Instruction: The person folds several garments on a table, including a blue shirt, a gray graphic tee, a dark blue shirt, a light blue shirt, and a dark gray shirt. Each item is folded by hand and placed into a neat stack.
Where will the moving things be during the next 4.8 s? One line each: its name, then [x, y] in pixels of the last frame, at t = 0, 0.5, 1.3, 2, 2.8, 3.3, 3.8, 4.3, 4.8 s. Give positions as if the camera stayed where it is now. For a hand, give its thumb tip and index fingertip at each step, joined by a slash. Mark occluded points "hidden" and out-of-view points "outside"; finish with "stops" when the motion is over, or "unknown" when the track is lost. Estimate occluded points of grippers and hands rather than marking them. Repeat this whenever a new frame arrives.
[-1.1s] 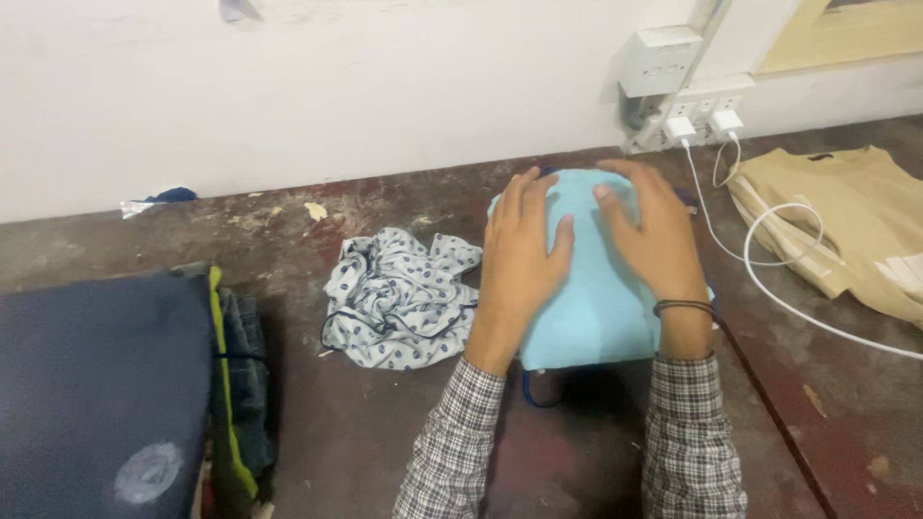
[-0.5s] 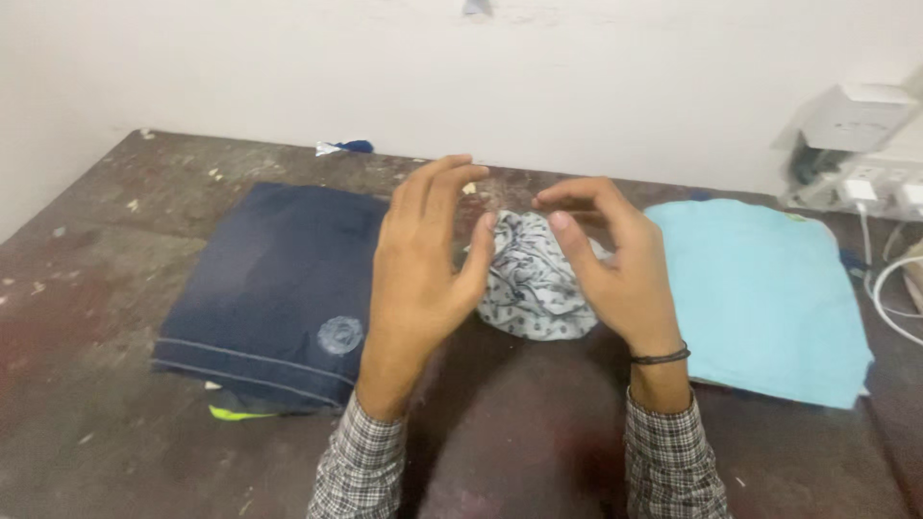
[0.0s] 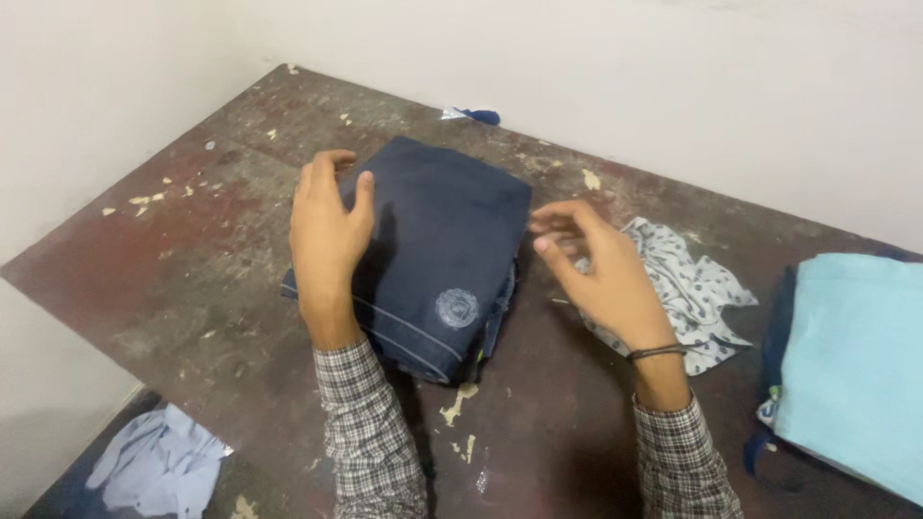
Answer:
folded navy garment with round emblem: [425, 252] [429, 251] [429, 246] [493, 219] [686, 230] [733, 241] outside outside outside
left hand: [364, 175]/[345, 157] [366, 195]/[335, 190] [353, 179]/[324, 176] [388, 158]/[366, 147] [592, 159]/[585, 144] [608, 154]/[589, 103] [764, 187]/[761, 115] outside outside
right hand: [539, 242]/[539, 217] [490, 278]/[512, 223] [482, 271]/[491, 224] [554, 256]/[540, 262] [684, 326]/[729, 285] [813, 304]/[823, 252] outside outside outside

